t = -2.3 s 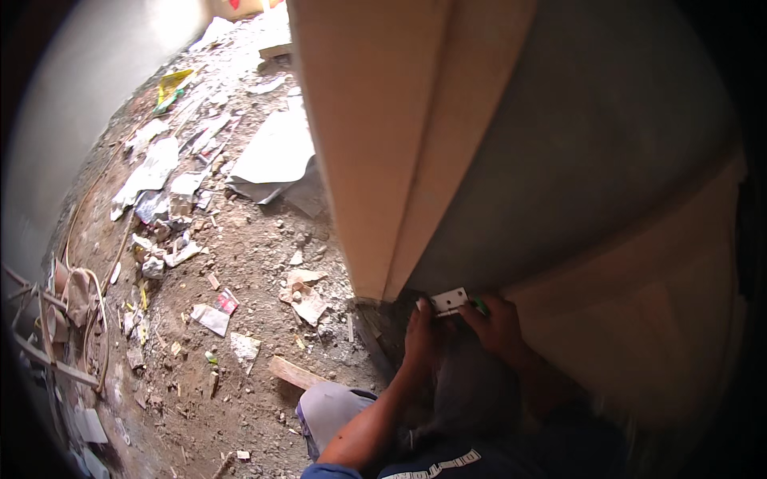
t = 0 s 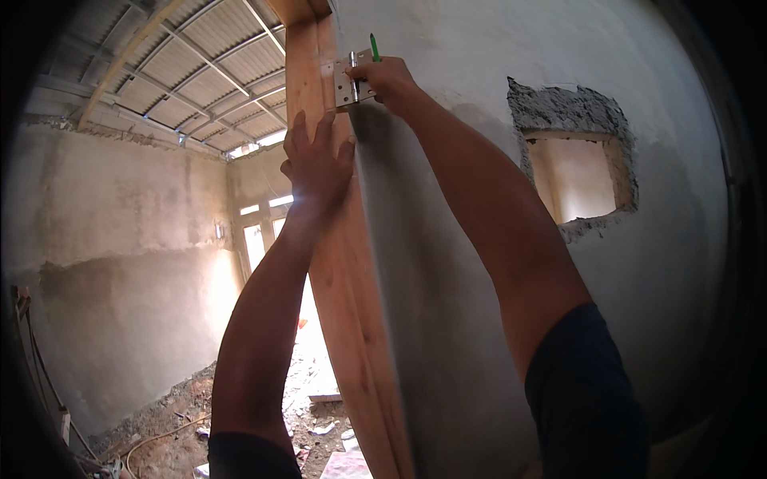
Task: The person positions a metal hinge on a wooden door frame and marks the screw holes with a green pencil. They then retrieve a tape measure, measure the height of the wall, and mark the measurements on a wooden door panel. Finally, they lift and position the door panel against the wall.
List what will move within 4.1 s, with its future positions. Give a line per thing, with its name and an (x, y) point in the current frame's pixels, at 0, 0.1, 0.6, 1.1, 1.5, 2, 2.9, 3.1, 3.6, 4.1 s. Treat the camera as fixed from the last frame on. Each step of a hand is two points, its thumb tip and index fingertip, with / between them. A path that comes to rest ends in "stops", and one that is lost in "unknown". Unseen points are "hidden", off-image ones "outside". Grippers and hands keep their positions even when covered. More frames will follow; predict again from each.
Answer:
left hand: (346, 141)/(322, 116) (352, 137)/(328, 111) (355, 129)/(332, 99) stops

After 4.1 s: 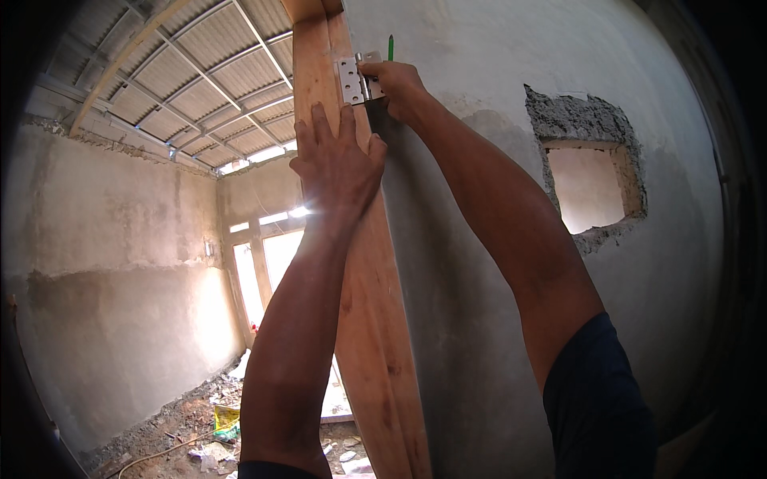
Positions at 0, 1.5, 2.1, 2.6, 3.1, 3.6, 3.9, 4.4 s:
green pencil: (391, 50) (391, 51) (396, 55) (387, 62) (375, 76) (372, 75) (375, 75) (380, 72)
right hand: (361, 64)/(361, 73) (358, 65)/(363, 75) (360, 66)/(376, 58) (361, 68)/(365, 65) (354, 87)/(358, 80) (350, 91)/(360, 79) (353, 88)/(359, 86) (354, 89)/(366, 75)

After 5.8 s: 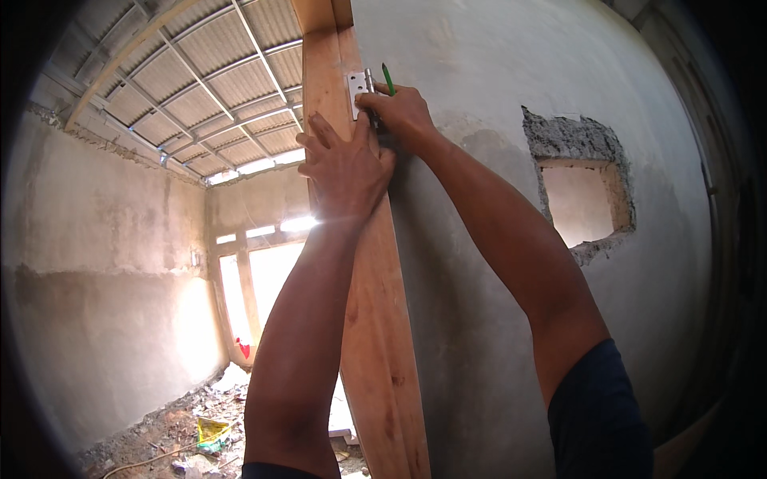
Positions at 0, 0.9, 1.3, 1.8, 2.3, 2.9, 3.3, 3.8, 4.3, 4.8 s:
green pencil: (388, 81) (382, 51) (379, 45) (380, 42) (380, 42) (381, 41) (380, 41) (380, 42) (412, 26) (396, 35)
right hand: (365, 95)/(372, 100) (361, 62)/(369, 68) (359, 71)/(372, 75) (361, 71)/(371, 74) (361, 71)/(370, 71) (362, 71)/(371, 72) (361, 72)/(370, 72) (362, 70)/(370, 71) (386, 21)/(386, 41) (376, 26)/(390, 42)

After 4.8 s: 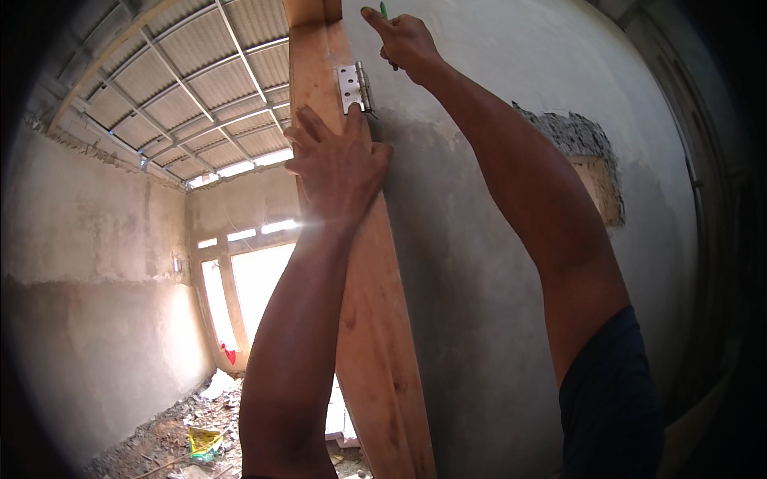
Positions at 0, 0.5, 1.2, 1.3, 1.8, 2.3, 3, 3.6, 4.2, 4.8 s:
silver metal door hinge: (354, 89) (352, 91) (352, 91) (352, 92) (353, 96) (354, 97) (353, 102) (353, 111) (353, 116) (356, 103)
green pencil: (388, 29) (371, 29) (347, 30) (343, 31) (336, 38) (332, 38) (332, 43) (332, 62) (335, 69) (340, 48)
left hand: (371, 145)/(347, 110) (372, 145)/(347, 108) (373, 146)/(348, 101) (372, 146)/(345, 99) (373, 146)/(345, 97) (372, 147)/(350, 90) (374, 146)/(347, 101) stops
right hand: (368, 19)/(381, 36) (368, 8)/(357, 25) (333, 56)/(340, 52) (332, 58)/(340, 54) (329, 58)/(336, 53) (336, 56)/(337, 57) (335, 64)/(337, 61) (340, 84)/(344, 82) (338, 96)/(344, 88) (336, 71)/(341, 67)

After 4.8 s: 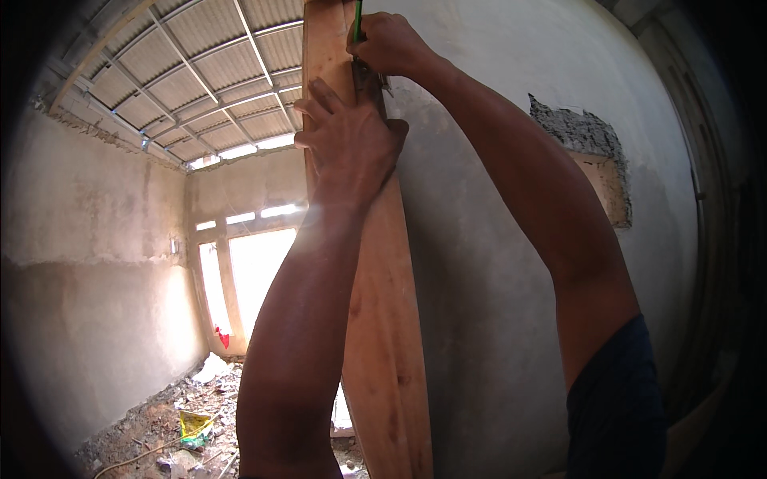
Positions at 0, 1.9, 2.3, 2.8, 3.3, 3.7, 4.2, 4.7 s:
silver metal door hinge: (372, 80) hidden (369, 65) (375, 60) (467, 223) (453, 394) (470, 437) (431, 472)
green pencil: (357, 25) (351, 45) (431, 15) (396, 52) (487, 212) (469, 391) (484, 434) (453, 473)
left hand: (388, 125)/(361, 75) (385, 130)/(362, 82) (385, 123)/(358, 85) (389, 125)/(356, 79) (350, 109)/(304, 92) (352, 166)/(310, 136) (359, 401)/(316, 379) outside/(421, 478)
right hand: (351, 48)/(357, 44) (349, 72)/(359, 67) (404, 30)/(407, 34) (374, 65)/(387, 87) (458, 223)/(458, 227) (453, 404)/(453, 390) (473, 446)/(469, 434) outside/(443, 467)

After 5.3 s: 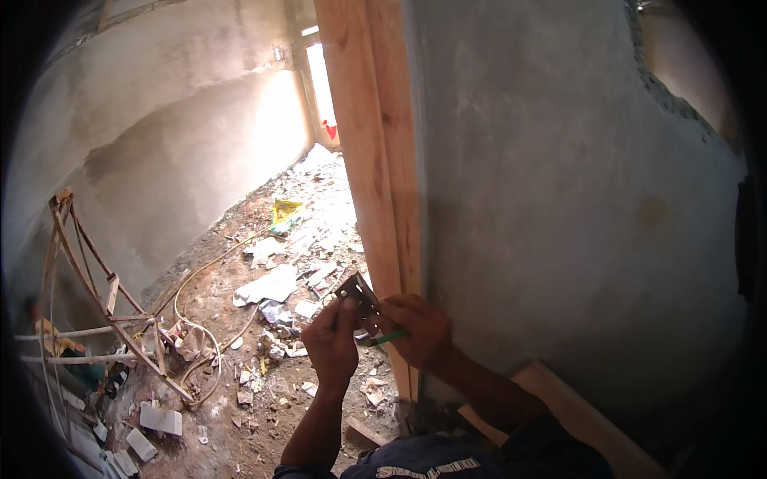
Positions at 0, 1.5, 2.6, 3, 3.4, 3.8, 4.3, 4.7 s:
silver metal door hinge: (364, 304) (412, 255) (417, 274) (415, 270) (440, 280) (355, 412) outside outside
green pencil: (389, 336) (432, 270) (452, 306) (451, 299) (480, 305) (426, 365) (460, 338) (370, 330)
left hand: (349, 302)/(357, 304) (406, 259)/(355, 213) (408, 276)/(348, 241) (405, 271)/(351, 237) (411, 279)/(340, 238) (357, 406)/(366, 405) outside outside
right hand: (378, 322)/(383, 305) (415, 265)/(423, 256) (422, 286)/(428, 272) (418, 282)/(427, 267) (436, 296)/(443, 288) (418, 375)/(415, 370) (440, 353)/(429, 326) (373, 333)/(366, 334)

